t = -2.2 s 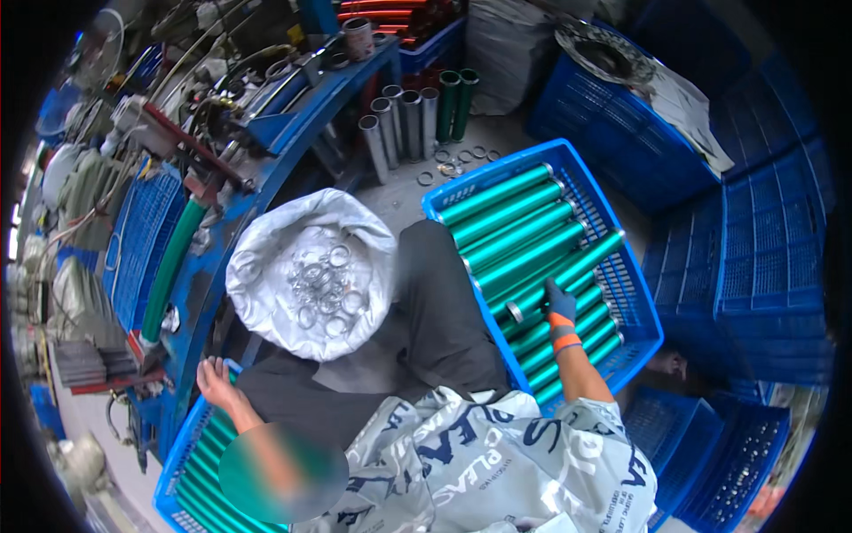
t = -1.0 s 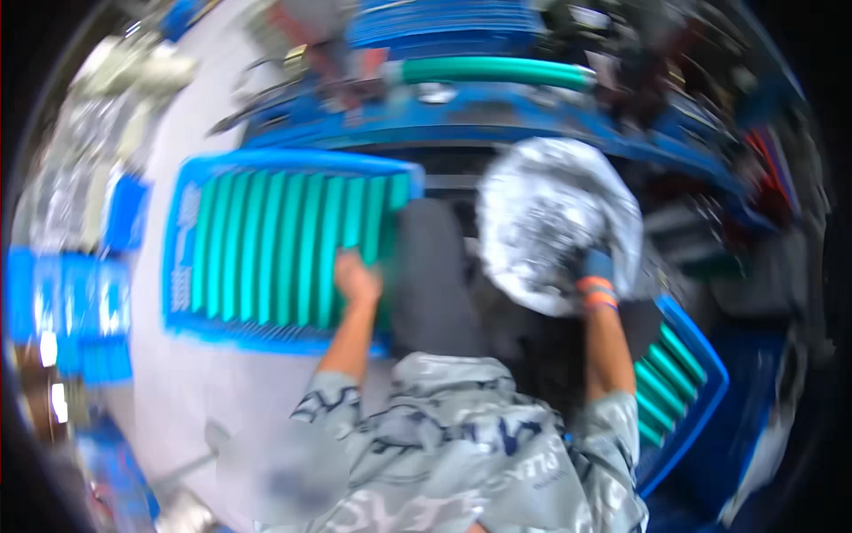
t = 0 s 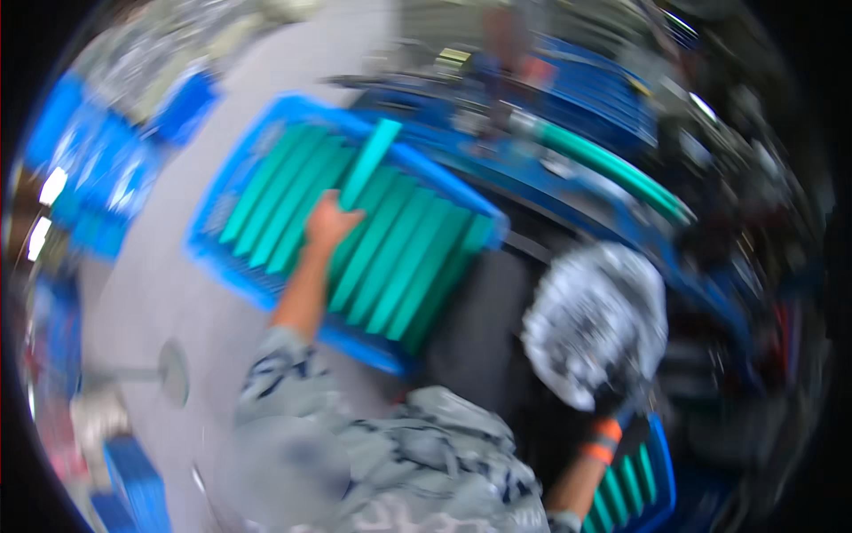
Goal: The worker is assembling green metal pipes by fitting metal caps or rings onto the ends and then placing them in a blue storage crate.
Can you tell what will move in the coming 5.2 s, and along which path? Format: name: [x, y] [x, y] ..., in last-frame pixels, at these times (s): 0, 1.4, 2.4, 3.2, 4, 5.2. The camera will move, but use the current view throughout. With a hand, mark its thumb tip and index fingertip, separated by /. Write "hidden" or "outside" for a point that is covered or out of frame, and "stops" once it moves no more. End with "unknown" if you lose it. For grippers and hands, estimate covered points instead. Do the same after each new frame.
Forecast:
green metal pipe: [616, 169] [616, 169] [616, 169] [622, 169] [775, 435] outside
green metal pipe: [351, 189] [544, 278] [526, 312] [524, 263] [627, 164] [629, 175]
silver metal ring: hidden [584, 231] [381, 232] [391, 216] [531, 117] [547, 132]
silver metal ring: hidden hidden [595, 356] [616, 300] [694, 215] [690, 221]
left hand: [376, 216]/[353, 193] [512, 337]/[521, 290] [502, 294]/[516, 290] [482, 248]/[505, 251] [625, 158]/[617, 161] [556, 250]/[553, 239]
right hand: [632, 385]/[631, 370] [573, 334]/[576, 326] [610, 376]/[618, 349] [657, 214]/[672, 191] [711, 451]/[735, 430] outside/[646, 529]

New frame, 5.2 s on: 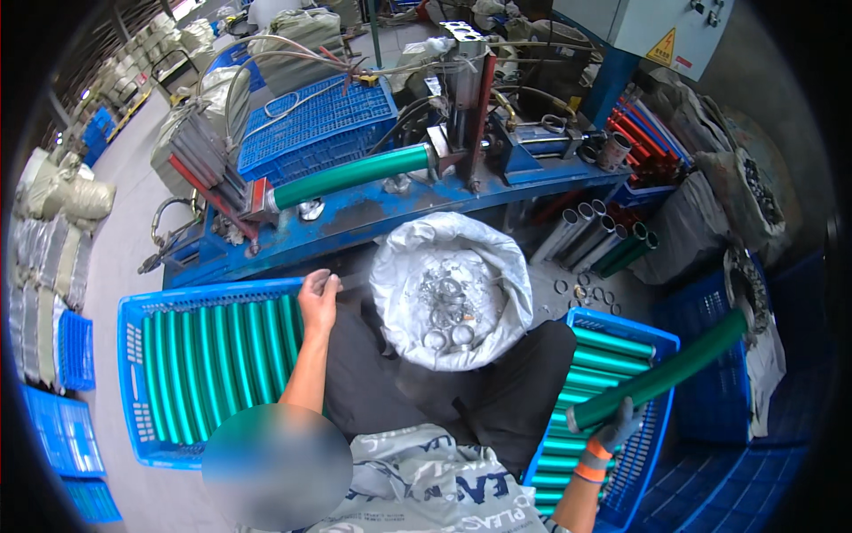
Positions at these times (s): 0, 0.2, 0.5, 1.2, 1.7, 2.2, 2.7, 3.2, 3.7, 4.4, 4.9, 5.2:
green metal pipe: [666, 374] [634, 420] [603, 447] hidden hidden hidden hidden hidden hidden hidden hidden hidden
green metal pipe: hidden hidden hidden hidden hidden hidden hidden [308, 353] [276, 348] [345, 342] [346, 356] [344, 357]
silver metal ring: hidden hidden hidden hidden hidden hidden hidden hidden hidden [461, 312] [460, 327] [454, 329]
left hand: [336, 277]/[331, 271] [323, 277]/[318, 271] [333, 271]/[328, 266] [409, 320]/[400, 301] [429, 349]/[431, 336] [430, 365]/[438, 351] [337, 355]/[330, 349] [309, 361]/[305, 357] [291, 349]/[270, 345] [337, 362]/[339, 322] [331, 376]/[343, 337] [333, 376]/[343, 336]
right hand: [628, 400]/[636, 386] [617, 428]/[613, 431] [591, 439]/[582, 450] [579, 372]/[578, 368] [488, 335]/[485, 323] [484, 323]/[486, 310] [486, 286]/[493, 285] [484, 287]/[490, 279] [484, 296]/[492, 288] [467, 331]/[455, 299] [459, 354]/[461, 301] [454, 354]/[454, 305]

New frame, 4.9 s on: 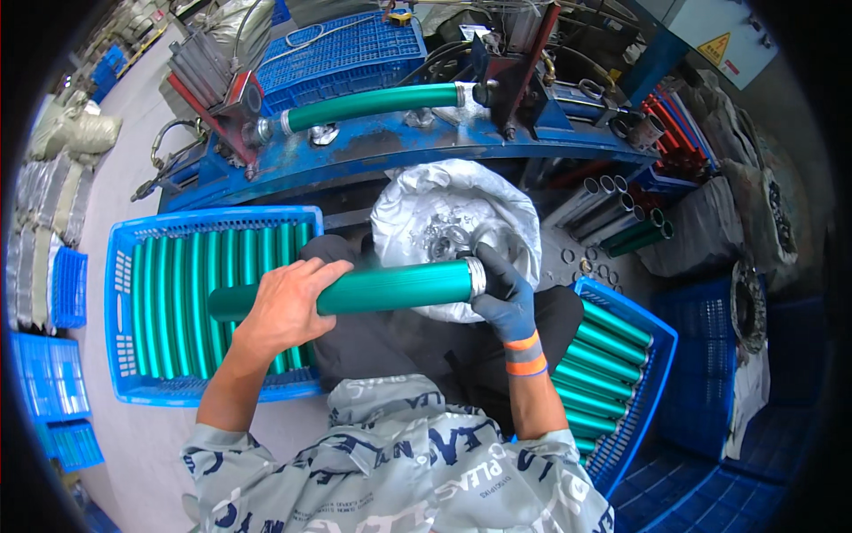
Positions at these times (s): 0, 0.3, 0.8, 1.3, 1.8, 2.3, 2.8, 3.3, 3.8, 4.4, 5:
green metal pipe: [374, 101] [374, 101] [374, 101] [374, 101] [374, 101] [374, 101] [374, 101] [362, 101] [396, 66] [607, 263] [603, 277]
green metal pipe: [346, 292] [344, 293] [286, 260] [331, 275] [328, 283] [326, 279] [318, 262] [284, 229] [288, 216] [372, 96] [370, 99]
silver metal ring: [285, 123] [285, 123] [285, 123] [285, 123] [285, 123] [285, 123] [285, 123] [278, 120] outside [660, 183] [659, 198]
silver metal ring: [461, 95] [461, 95] [461, 95] [461, 95] [461, 95] [461, 95] [461, 95] [452, 91] [488, 202] [521, 351] [520, 357]
silver metal ring: [477, 277] [469, 278] [243, 145] [187, 279] [181, 283] [190, 282] [206, 285] [195, 271] [206, 226] [267, 122] [282, 121]
silver metal ring: hidden [490, 244] [499, 266] [467, 276] [467, 282] [456, 275] [429, 239] [372, 191] [375, 209] [468, 88] [460, 90]
left hand: [326, 313]/[347, 269] [328, 313]/[346, 269] [325, 299]/[311, 263] [288, 275]/[316, 258] [292, 282]/[315, 265] [301, 280]/[320, 264] [285, 263]/[308, 250] [247, 238]/[270, 227] [247, 224]/[267, 203] [362, 88]/[371, 95] [358, 118]/[362, 126]
right hand: [471, 307]/[481, 249] [465, 306]/[472, 253] [539, 270]/[504, 250] [468, 306]/[477, 261] [465, 307]/[474, 248] [456, 295]/[459, 249] [424, 262]/[429, 212] [389, 111]/[396, 82] [431, 127]/[445, 88] [574, 305]/[573, 289] [577, 313]/[574, 294]

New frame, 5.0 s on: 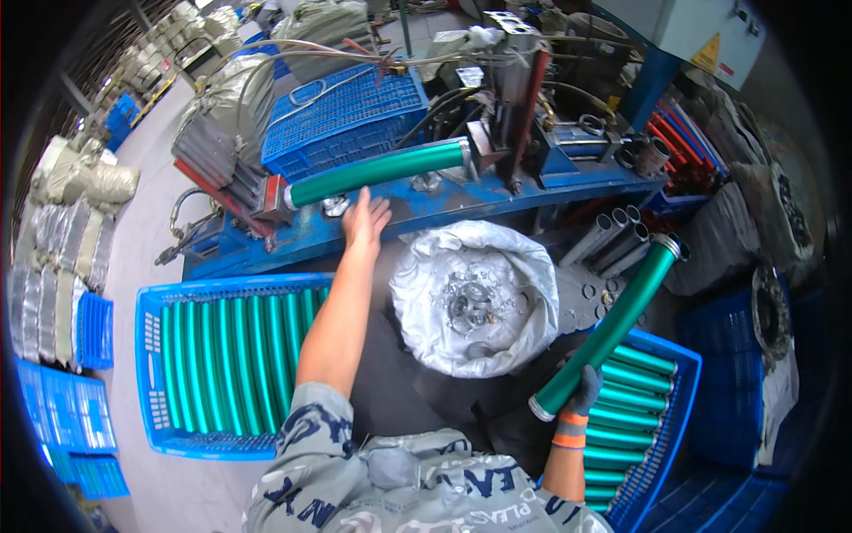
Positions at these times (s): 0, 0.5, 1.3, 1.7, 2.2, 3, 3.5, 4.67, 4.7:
green metal pipe: [616, 328] [631, 355] [579, 492] hidden hidden hidden hidden hidden hidden
green metal pipe: hidden hidden hidden hidden hidden [278, 365] [271, 363] [354, 388] [353, 388]
silver metal ring: [667, 244] [705, 306] hidden hidden hidden hidden hidden hidden hidden
silver metal ring: hidden hidden hidden hidden hidden [496, 333] [496, 335] [479, 366] [479, 367]
left hand: [365, 191]/[370, 196] [334, 273]/[329, 266] [359, 270]/[355, 264] [367, 279]/[361, 271] [309, 348]/[293, 342] [283, 358]/[269, 350] [285, 353]/[260, 351] [360, 401]/[369, 365] [359, 401]/[369, 365]
right hand: [590, 369]/[588, 348] [613, 375]/[611, 365] [573, 468]/[555, 474] [595, 432]/[601, 435] [481, 346]/[484, 340] [510, 324]/[504, 319] [510, 325]/[498, 318] [472, 393]/[487, 330] [473, 394]/[488, 328]

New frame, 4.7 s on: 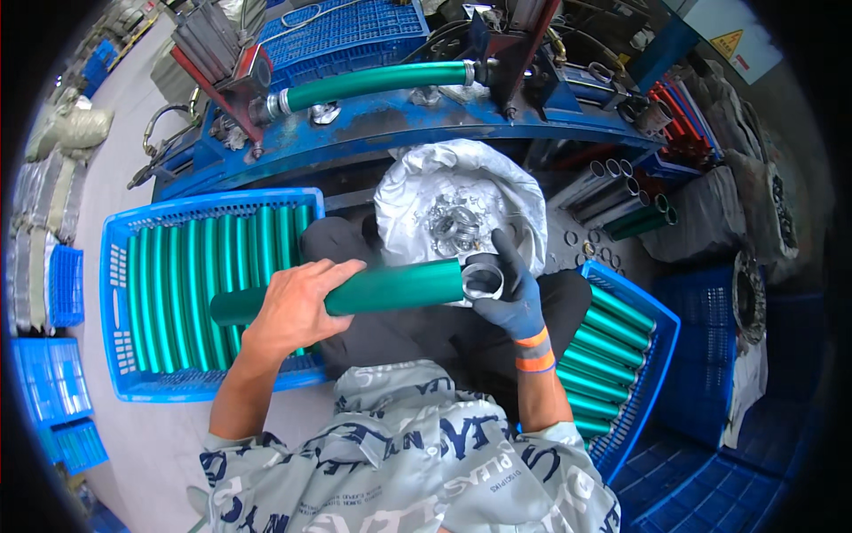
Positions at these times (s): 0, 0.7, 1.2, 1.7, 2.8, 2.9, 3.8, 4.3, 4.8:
green metal pipe: [378, 80] [378, 80] [378, 80] [378, 80] [378, 80] [378, 80] [374, 77] outside [711, 202]
green metal pipe: [339, 294] [339, 298] [340, 295] [261, 272] [336, 269] [336, 268] [301, 200] [343, 146] [377, 77]
silver metal ring: [284, 101] [284, 101] [284, 101] [284, 101] [284, 101] [284, 101] [284, 100] outside [787, 103]
silver metal ring: [469, 72] [469, 72] [469, 72] [469, 72] [469, 72] [469, 72] [468, 68] [517, 153] [573, 295]
silver metal ring: [482, 278] [460, 282] [450, 271] [159, 191] [199, 278] [199, 276] [187, 236] [226, 161] [280, 97]
silver metal ring: hidden hidden hidden hidden [467, 262] [467, 262] [417, 151] [461, 123] [475, 64]
left hand: [345, 313]/[360, 266] [343, 314]/[361, 271] [345, 310]/[357, 267] [267, 264]/[265, 239] [297, 271]/[311, 256] [301, 269]/[312, 254] [264, 214]/[281, 199] [331, 150]/[329, 144] [371, 72]/[368, 81]
right hand: [475, 307]/[492, 237] [464, 310]/[464, 247] [461, 276]/[455, 242] [461, 224]/[466, 219] [473, 271]/[469, 235] [472, 268]/[469, 234] [426, 95]/[438, 70] [447, 51]/[456, 12] [636, 277]/[626, 239]

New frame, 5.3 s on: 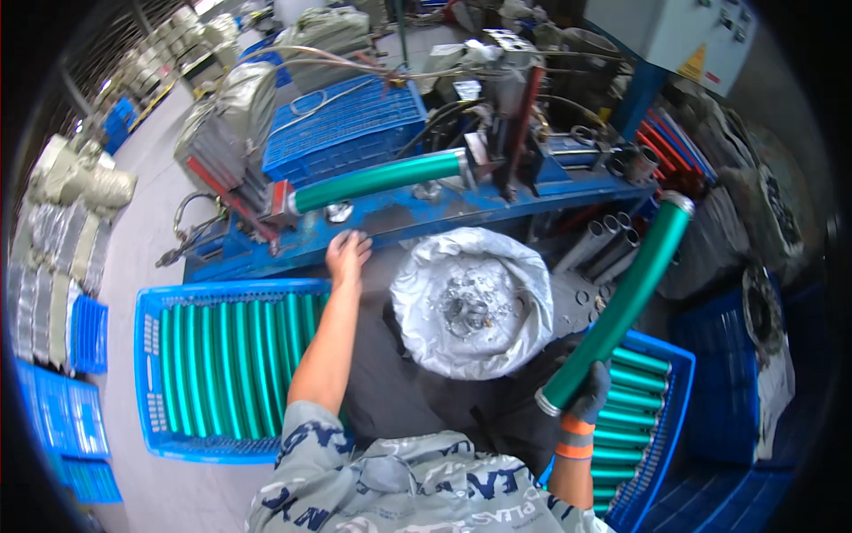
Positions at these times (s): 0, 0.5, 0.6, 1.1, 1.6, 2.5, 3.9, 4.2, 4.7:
green metal pipe: [628, 301] [645, 452] [631, 485] [569, 501] hidden hidden hidden hidden hidden
green metal pipe: hidden hidden hidden hidden hidden [298, 361] [380, 370] stops
silver metal ring: [678, 201] [722, 429] [697, 470] [617, 509] hidden hidden hidden hidden hidden
silver metal ring: [547, 402] [560, 473] [559, 495] hidden hidden hidden hidden hidden hidden
left hand: [358, 233]/[355, 230] [361, 259]/[358, 252] [369, 260]/[366, 253] [375, 267]/[371, 260] [369, 275]/[363, 268] [317, 362]/[292, 351] [376, 386]/[379, 351] [371, 393]/[382, 356] [378, 388]/[391, 352]
right hand: [601, 367]/[595, 344] [618, 464]/[614, 459] [607, 490]/[606, 488] [553, 486]/[541, 488] [586, 378]/[589, 369] [489, 301]/[491, 301] [520, 346]/[488, 318] [491, 364]/[480, 323] [474, 360]/[484, 311]

